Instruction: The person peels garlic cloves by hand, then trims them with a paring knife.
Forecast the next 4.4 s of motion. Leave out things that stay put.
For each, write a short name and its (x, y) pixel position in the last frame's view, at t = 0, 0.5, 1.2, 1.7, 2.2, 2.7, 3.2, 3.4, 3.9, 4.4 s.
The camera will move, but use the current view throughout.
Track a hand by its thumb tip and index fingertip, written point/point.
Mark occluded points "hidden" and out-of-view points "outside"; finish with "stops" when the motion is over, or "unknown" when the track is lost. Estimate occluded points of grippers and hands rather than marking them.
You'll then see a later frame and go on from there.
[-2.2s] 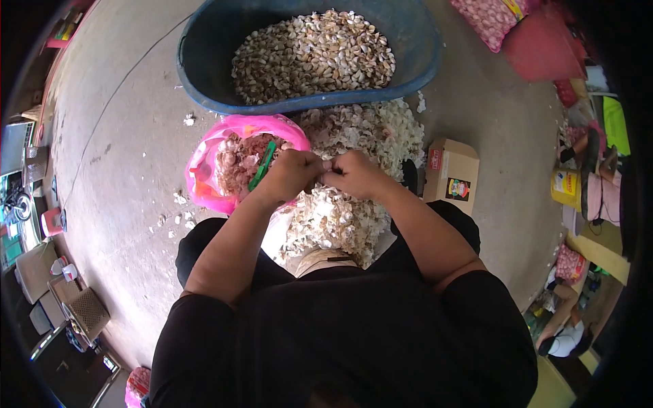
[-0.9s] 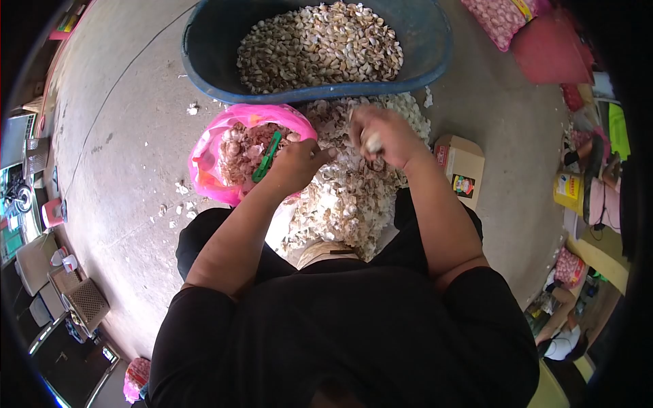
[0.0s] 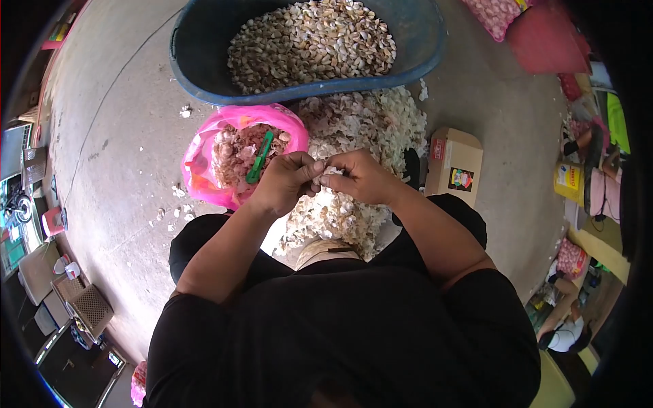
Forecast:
garlic clove with loose skins: hidden hidden hidden hidden hidden (354, 154) (344, 160) (342, 160) (362, 158) (363, 155)
left hand: (317, 160)/(318, 170) (326, 177)/(331, 180) (333, 132)/(324, 126) (325, 119)/(320, 111) (329, 115)/(321, 112) (347, 141)/(354, 142) (338, 168)/(340, 149) (338, 171)/(337, 153) (355, 164)/(355, 155) (356, 165)/(354, 151)
right hand: (323, 183)/(321, 177) (334, 195)/(347, 194) (376, 196)/(377, 173) (396, 185)/(397, 167) (393, 170)/(396, 152) (371, 167)/(371, 151) (353, 171)/(352, 154) (353, 174)/(349, 155) (363, 171)/(357, 151) (362, 172)/(361, 163)

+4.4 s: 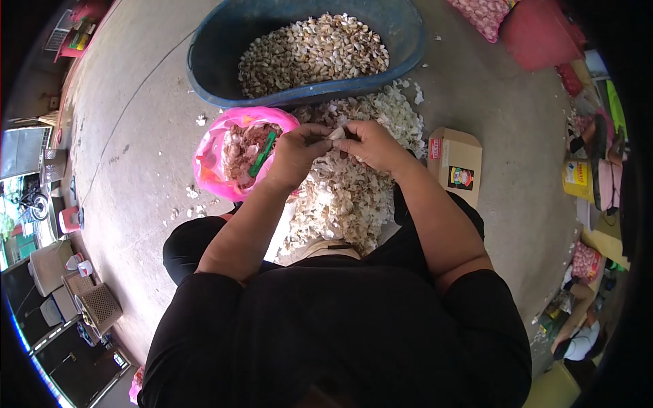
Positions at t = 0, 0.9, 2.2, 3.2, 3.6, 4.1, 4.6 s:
white garlic bulb: hidden hidden (303, 103) (304, 132) (308, 118) (306, 116) (304, 113)
left hand: (330, 142)/(330, 133) (334, 144)/(332, 139) (308, 102)/(307, 102) (300, 135)/(305, 126) (303, 116)/(309, 113) (300, 114)/(308, 109) (296, 111)/(304, 105)
right hand: (336, 147)/(336, 142) (337, 154)/(334, 141) (341, 150)/(346, 146) (320, 127)/(310, 130) (313, 129)/(316, 118) (322, 109)/(317, 112) (320, 110)/(314, 103)

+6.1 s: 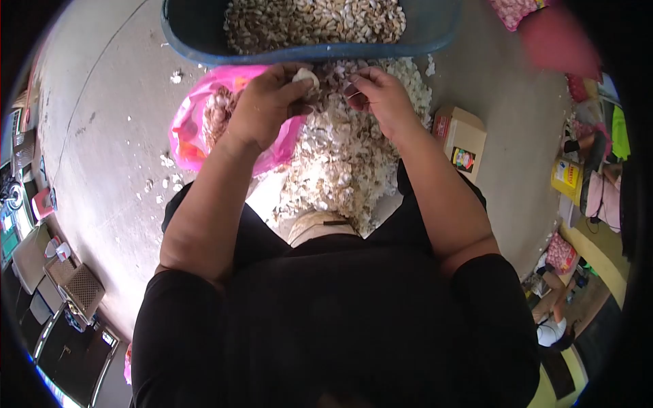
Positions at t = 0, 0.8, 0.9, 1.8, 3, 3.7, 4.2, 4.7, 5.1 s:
white garlic bulb: (305, 83) (248, 118) (250, 113) hidden hidden (316, 104) (324, 93) (334, 98) (329, 94)
handful of papery garlic skins: hidden hidden hidden (361, 146) (347, 120) hidden hidden hidden hidden
left hand: (307, 82)/(312, 73) (247, 111)/(249, 111) (248, 107)/(251, 107) (332, 156)/(326, 133) (330, 127)/(329, 111) (323, 111)/(325, 93) (317, 90)/(324, 86) (328, 97)/(336, 96) (321, 85)/(333, 93)
right hand: (354, 78)/(350, 83) (317, 164)/(320, 159) (315, 166)/(319, 165) (359, 114)/(339, 120) (345, 123)/(349, 112) (350, 109)/(352, 112) (319, 108)/(327, 86) (324, 111)/(338, 97) (326, 107)/(333, 93)

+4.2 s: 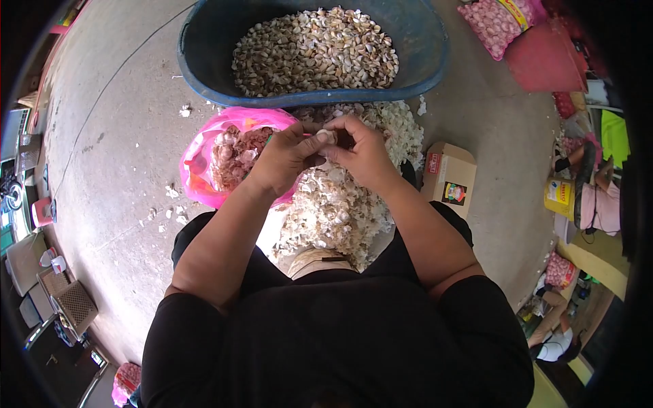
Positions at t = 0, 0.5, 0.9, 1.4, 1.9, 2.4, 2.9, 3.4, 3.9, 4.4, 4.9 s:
left hand: (320, 136)/(326, 131) (329, 141)/(335, 140) (323, 130)/(334, 137) (333, 144)/(343, 151) (326, 142)/(338, 148) (314, 128)/(325, 128) (324, 127)/(322, 127) (336, 140)/(334, 135) (319, 125)/(330, 123) (331, 141)/(330, 130) (332, 132)/(334, 123)
right hand: (321, 151)/(328, 132) (326, 154)/(337, 141) (327, 150)/(333, 138) (332, 168)/(339, 146) (325, 163)/(335, 146) (336, 147)/(339, 136) (337, 141)/(340, 136) (341, 142)/(340, 130) (347, 134)/(341, 128) (360, 109)/(355, 104) (341, 126)/(346, 127)

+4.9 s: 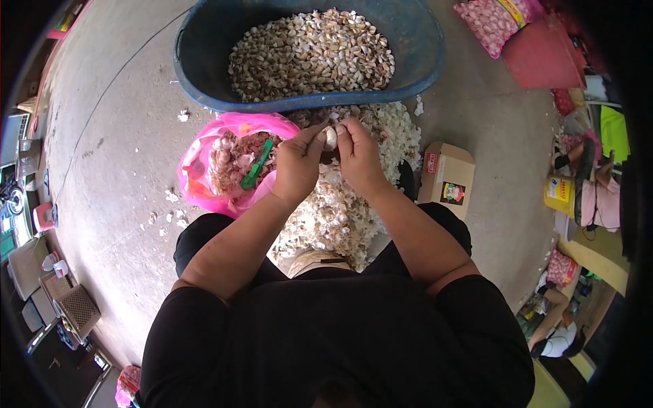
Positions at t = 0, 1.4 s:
right hand: (334, 130)/(339, 131) (327, 146)/(335, 138)

